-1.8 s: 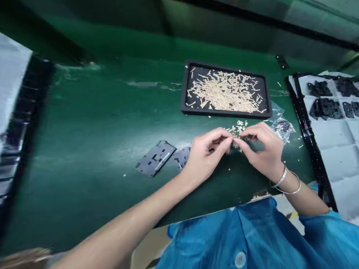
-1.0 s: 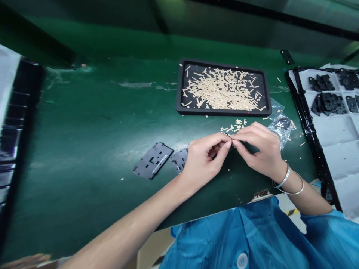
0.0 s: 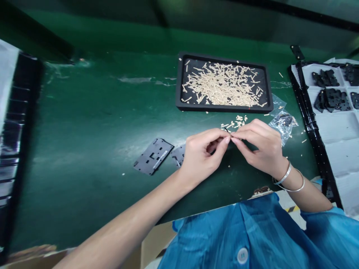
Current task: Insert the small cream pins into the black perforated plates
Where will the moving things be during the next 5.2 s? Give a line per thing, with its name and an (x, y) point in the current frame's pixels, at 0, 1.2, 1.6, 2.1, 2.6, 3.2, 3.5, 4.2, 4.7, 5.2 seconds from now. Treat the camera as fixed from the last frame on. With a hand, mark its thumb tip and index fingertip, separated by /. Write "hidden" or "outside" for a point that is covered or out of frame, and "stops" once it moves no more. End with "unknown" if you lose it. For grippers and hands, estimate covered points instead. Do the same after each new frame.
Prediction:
black perforated plate: (154, 155) (154, 155) (154, 155) (154, 155) (154, 155) (154, 155) (154, 155) (180, 138) (223, 134) (224, 137)
small black and gold component: (231, 134) (232, 136) (233, 143) (232, 142) (235, 141) (238, 146) (243, 138) (238, 150) (238, 143) (239, 138)
left hand: (228, 138)/(231, 146) (231, 140)/(234, 146) (232, 143)/(231, 152) (234, 144)/(225, 151) (236, 142)/(229, 142) (242, 149)/(233, 142) (195, 141)/(180, 133) (191, 139)/(187, 137) (230, 132)/(219, 133) (232, 134)/(218, 132)
right hand: (233, 136)/(231, 142) (236, 136)/(235, 143) (244, 128)/(241, 136) (238, 141)/(238, 147) (237, 137)/(241, 142) (235, 147)/(240, 146) (241, 140)/(245, 141) (235, 154)/(241, 149) (236, 143)/(242, 144) (241, 137)/(246, 141)

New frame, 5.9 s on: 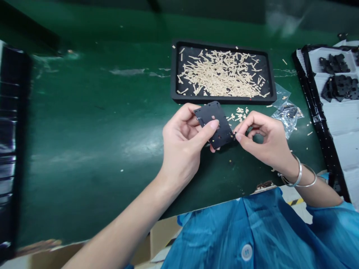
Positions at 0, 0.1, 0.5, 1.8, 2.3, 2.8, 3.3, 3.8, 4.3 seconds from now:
black perforated plate: (214, 125) (214, 125) (211, 127) (210, 126) (211, 127) (210, 127) (209, 122) (219, 124) (222, 137)
left hand: (225, 121)/(209, 120) (225, 122)/(209, 120) (221, 123)/(206, 124) (218, 122)/(204, 121) (218, 121)/(204, 119) (221, 122)/(204, 121) (219, 119)/(202, 117) (231, 127)/(210, 128) (235, 129)/(226, 137)
right hand: (237, 137)/(243, 142) (237, 136)/(243, 141) (235, 138)/(239, 142) (231, 136)/(240, 139) (230, 137)/(240, 138) (230, 137)/(240, 139) (231, 130)/(235, 124) (234, 127)/(243, 127) (230, 134)/(239, 138)

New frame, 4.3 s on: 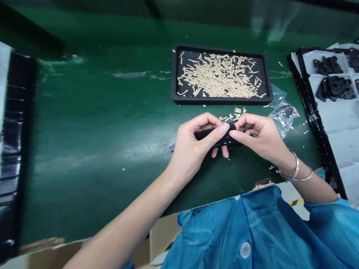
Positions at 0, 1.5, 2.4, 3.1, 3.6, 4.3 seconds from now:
black perforated plate: (220, 134) (220, 120) (211, 127) (215, 126) (222, 120) (235, 119)
left hand: (233, 127)/(223, 135) (222, 113)/(217, 118) (227, 119)/(221, 115) (228, 123)/(219, 114) (223, 121)/(219, 112) (219, 114)/(224, 112)
right hand: (228, 133)/(236, 137) (233, 122)/(237, 127) (231, 130)/(235, 130) (233, 127)/(238, 127) (237, 123)/(236, 107) (239, 121)/(236, 117)

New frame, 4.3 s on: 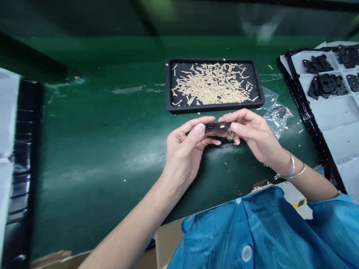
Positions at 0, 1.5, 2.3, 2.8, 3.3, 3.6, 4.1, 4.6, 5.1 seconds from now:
black perforated plate: (216, 129) (205, 140) (228, 17) (205, 19) stops
small black and gold component: hidden hidden (215, 171) (215, 171) (219, 169) (215, 161) (201, 136) (212, 140) (213, 134)
left hand: (207, 123)/(215, 119) (216, 137)/(213, 118) (185, 111)/(188, 109) (185, 113)/(186, 109) (197, 116)/(201, 119) (205, 119)/(208, 120) (222, 131)/(222, 144) (224, 143)/(224, 151) (229, 136)/(228, 142)
right hand: (228, 126)/(226, 122) (230, 133)/(229, 133) (248, 35)/(246, 39) (242, 99)/(241, 101) (231, 162)/(230, 162) (232, 159)/(233, 164) (225, 136)/(224, 143) (229, 137)/(231, 141) (224, 131)/(231, 134)

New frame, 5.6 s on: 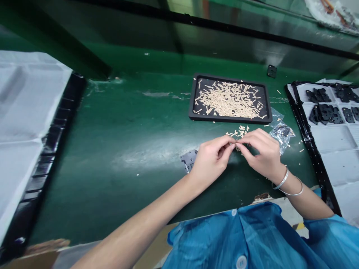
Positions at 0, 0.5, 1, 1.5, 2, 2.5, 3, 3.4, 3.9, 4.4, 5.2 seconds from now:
black perforated plate: (189, 160) (189, 160) (189, 160) (189, 160) (189, 160) (189, 160) (189, 160) (189, 160) (189, 160) (189, 160) (207, 155)
small black and gold component: (236, 143) (239, 147) (234, 142) (235, 141) (235, 143) (237, 147) (236, 149) (237, 152) (240, 149) (242, 157) (256, 156)
left hand: (233, 145)/(236, 149) (238, 149)/(236, 154) (240, 144)/(237, 146) (237, 143)/(237, 148) (232, 146)/(234, 152) (238, 145)/(234, 151) (236, 148)/(230, 154) (238, 150)/(231, 156) (247, 153)/(235, 153) (246, 150)/(232, 150) (213, 154)/(200, 152)
right hand: (239, 143)/(237, 147) (246, 138)/(243, 145) (240, 142)/(238, 148) (240, 141)/(238, 144) (238, 144)/(237, 151) (257, 131)/(251, 135) (241, 148)/(242, 152) (239, 149)/(239, 155) (238, 152)/(243, 151) (242, 151)/(244, 152) (244, 151)/(247, 151)

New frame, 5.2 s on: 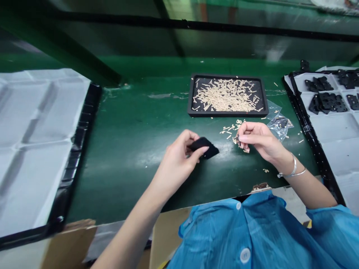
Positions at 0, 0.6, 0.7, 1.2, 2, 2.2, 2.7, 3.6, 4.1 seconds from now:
black perforated plate: (204, 148) (217, 131) stops
small black and gold component: (238, 139) (233, 138) (231, 139) (232, 141) (231, 142) (231, 141) (231, 142) hidden hidden
left hand: (210, 146)/(198, 145) (224, 129)/(211, 125) stops
right hand: (236, 140)/(241, 141) (236, 139)/(237, 143) (235, 140)/(238, 144) (233, 144)/(237, 147) (229, 144)/(237, 145) (229, 143)/(237, 144) (227, 144)/(237, 144) (230, 143)/(238, 144) (228, 138)/(233, 139)

